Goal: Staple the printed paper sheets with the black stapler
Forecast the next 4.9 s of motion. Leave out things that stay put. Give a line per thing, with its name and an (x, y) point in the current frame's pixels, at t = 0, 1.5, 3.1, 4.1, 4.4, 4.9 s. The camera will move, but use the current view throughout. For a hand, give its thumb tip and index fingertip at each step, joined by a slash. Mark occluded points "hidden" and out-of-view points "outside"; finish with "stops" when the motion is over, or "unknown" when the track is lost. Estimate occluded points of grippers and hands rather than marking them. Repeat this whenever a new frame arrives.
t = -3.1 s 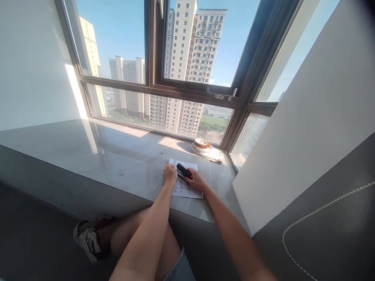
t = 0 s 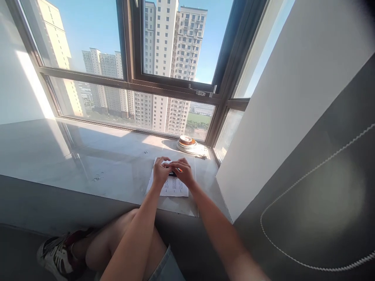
black stapler: (172, 169) (172, 171) (171, 166) (177, 163) stops
left hand: (173, 166)/(171, 161) (169, 160)/(162, 157) unknown
right hand: (171, 167)/(168, 165) (195, 164)/(193, 165) (172, 168)/(171, 165) (178, 166)/(179, 162) stops

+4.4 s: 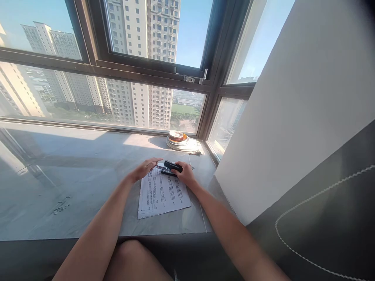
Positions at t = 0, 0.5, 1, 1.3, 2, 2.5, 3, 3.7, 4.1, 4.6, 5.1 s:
black stapler: (171, 168) (171, 168) (171, 169) (171, 168) (170, 168) (170, 169) (171, 170) (170, 173) (162, 179) (181, 188) (153, 185)
printed paper sheets: (163, 190) (163, 190) (163, 190) (163, 190) (163, 190) (163, 190) (163, 190) (163, 190) (163, 190) (178, 201) (184, 199)
left hand: (157, 163)/(164, 161) (158, 164)/(162, 158) (159, 164)/(162, 160) (161, 169)/(162, 165) (161, 168)/(164, 168) (161, 170)/(164, 169) (162, 171)/(162, 171) (163, 175)/(163, 169) (155, 179)/(145, 174) (145, 161)/(134, 168) (141, 159)/(132, 166)
right hand: (172, 170)/(173, 165) (172, 170)/(173, 166) (172, 170)/(173, 165) (172, 170)/(173, 166) (171, 171)/(172, 166) (170, 173)/(171, 167) (171, 172)/(172, 168) (172, 174)/(170, 168) (163, 181)/(163, 173) (181, 189)/(182, 183) (193, 172)/(191, 168)

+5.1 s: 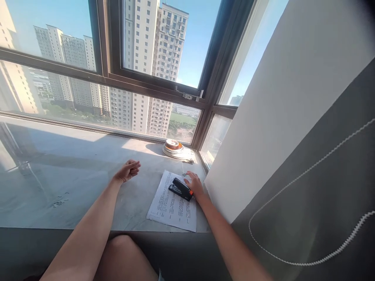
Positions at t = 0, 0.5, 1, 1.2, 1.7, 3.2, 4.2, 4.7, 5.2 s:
printed paper sheets: (174, 201) (161, 198) (143, 191) (138, 193) (149, 199) (168, 208) stops
left hand: (139, 161)/(130, 167) (116, 154)/(112, 166) (84, 156)/(94, 168) (89, 155)/(97, 168) (122, 158)/(116, 168) (145, 184)/(132, 183) (147, 193)/(133, 184) (150, 189)/(134, 186) (152, 183)/(147, 189)
right hand: (185, 178)/(184, 174) (171, 178)/(170, 171) (152, 172)/(152, 165) (146, 172)/(146, 164) (155, 177)/(155, 168) (184, 173)/(190, 180) (183, 177)/(190, 183) (183, 179)/(191, 183) (181, 179)/(190, 184)

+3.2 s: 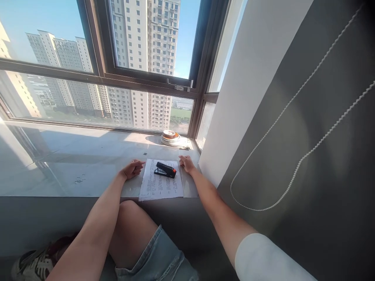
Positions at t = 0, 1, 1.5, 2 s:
left hand: (145, 165)/(134, 165) (147, 171)/(135, 166) (149, 168)/(136, 167) (151, 164)/(147, 168)

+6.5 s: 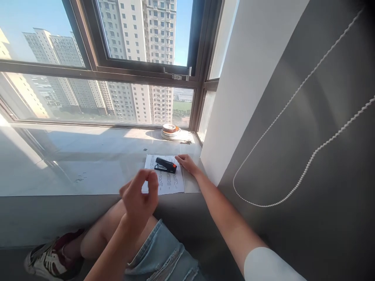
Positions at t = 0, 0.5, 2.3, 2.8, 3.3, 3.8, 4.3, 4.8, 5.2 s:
black stapler: (166, 165) (162, 164) (177, 160) (179, 159) (181, 159) (178, 158) (176, 162) (179, 158) (176, 154)
printed paper sheets: (165, 175) (163, 174) (152, 162) (157, 165) (164, 173) (168, 174) (168, 174) (164, 172) (163, 174)
left hand: (153, 175)/(155, 178) (151, 164)/(149, 160) (137, 159)/(140, 155) (144, 161)/(146, 155) (149, 165)/(152, 163) (156, 167)/(158, 164) (157, 167)/(159, 164) (151, 166)/(155, 165) (150, 167)/(154, 165)
right hand: (175, 157)/(180, 163) (166, 172)/(165, 161) (189, 159)/(185, 156) (190, 157)/(187, 154) (191, 159)/(188, 155) (188, 158)/(181, 153) (186, 162)/(176, 157) (185, 161)/(183, 154) (180, 156)/(182, 154)

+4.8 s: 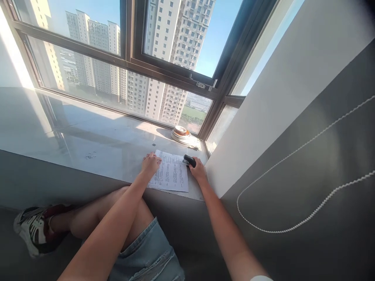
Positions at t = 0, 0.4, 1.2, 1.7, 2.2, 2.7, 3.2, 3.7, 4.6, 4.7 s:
black stapler: (189, 161) (190, 157) (168, 164) (168, 163) (170, 159) (168, 159) (168, 160) (167, 161) (174, 158) (174, 158)
left hand: (158, 162)/(161, 162) (156, 163)/(160, 162) (151, 157)/(154, 156) (151, 156)/(155, 157) (153, 156)/(156, 156) (156, 155)/(160, 156) (156, 156)/(159, 157) (157, 156)/(159, 157) (156, 153)/(158, 152) (155, 151)/(156, 150)
right hand: (191, 166)/(191, 159) (188, 160)/(190, 158) (180, 163)/(173, 161) (178, 161)/(172, 159) (175, 162)/(174, 157) (175, 163)/(170, 160) (176, 164)/(169, 162) (176, 165)/(168, 163) (179, 162)/(179, 158) (177, 162)/(179, 158)

